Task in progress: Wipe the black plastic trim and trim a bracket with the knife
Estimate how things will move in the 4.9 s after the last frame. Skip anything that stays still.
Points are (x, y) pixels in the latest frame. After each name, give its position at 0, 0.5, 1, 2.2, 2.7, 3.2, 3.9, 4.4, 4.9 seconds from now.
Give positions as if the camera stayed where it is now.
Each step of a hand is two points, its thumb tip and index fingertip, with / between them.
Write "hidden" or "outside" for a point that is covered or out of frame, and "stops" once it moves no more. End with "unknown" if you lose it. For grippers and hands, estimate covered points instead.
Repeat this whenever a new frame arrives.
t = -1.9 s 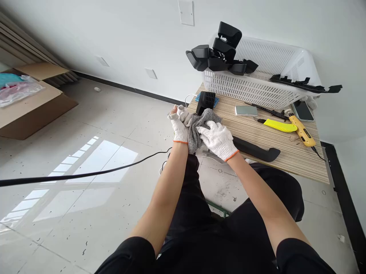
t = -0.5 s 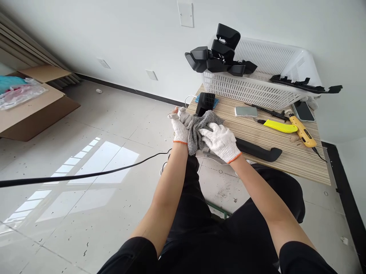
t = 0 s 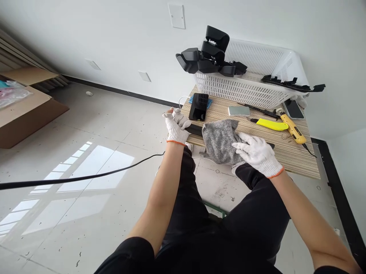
gray cleaning cloth: (221, 141) (264, 154) (252, 151) (203, 137) (245, 152) (259, 151) (239, 150) (197, 132) (213, 140)
right hand: (237, 149)/(233, 144) (272, 158)/(277, 154) (258, 156)/(260, 145) (209, 142)/(204, 134) (255, 156)/(248, 150) (266, 154)/(260, 145) (249, 155)/(242, 145) (202, 139)/(197, 128) (218, 143)/(214, 135)

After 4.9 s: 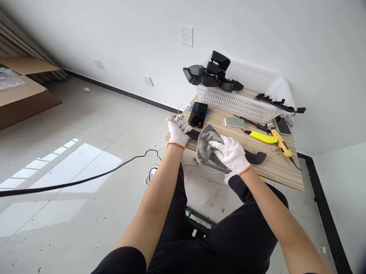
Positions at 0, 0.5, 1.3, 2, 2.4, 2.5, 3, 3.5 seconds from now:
gray cleaning cloth: (209, 147) (253, 163) (194, 139) (253, 151) (250, 150) (256, 149) (257, 151) (237, 153)
right hand: (213, 150)/(209, 142) (260, 166)/(255, 160) (200, 145)/(196, 136) (258, 156)/(257, 146) (253, 153)/(257, 147) (254, 151)/(255, 150) (260, 146)/(259, 150) (240, 151)/(243, 153)

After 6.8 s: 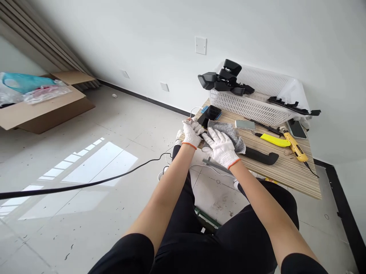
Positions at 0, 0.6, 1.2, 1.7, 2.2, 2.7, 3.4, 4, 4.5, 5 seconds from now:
gray cleaning cloth: (227, 135) (221, 139) (215, 131) (213, 131) (262, 153) (273, 148) (265, 148) (239, 142) (210, 129) (234, 138)
long black plastic trim: hidden (237, 152) (235, 148) (236, 150) (230, 147) (231, 146) (232, 149) (229, 148) (236, 148) (231, 145)
right hand: (204, 149)/(204, 135) (215, 149)/(213, 141) (202, 138)/(198, 128) (205, 141)/(205, 138) (257, 164)/(255, 160) (276, 157)/(276, 151) (275, 147)/(271, 154) (232, 145)/(238, 147) (201, 133)/(212, 128) (231, 148)/(233, 142)

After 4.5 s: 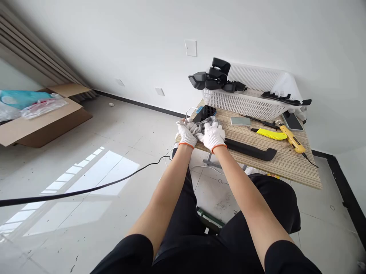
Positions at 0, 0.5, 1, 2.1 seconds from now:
gray cleaning cloth: (206, 128) (230, 136) hidden (263, 142)
right hand: (197, 133)/(207, 128) (228, 145)/(230, 139) unknown

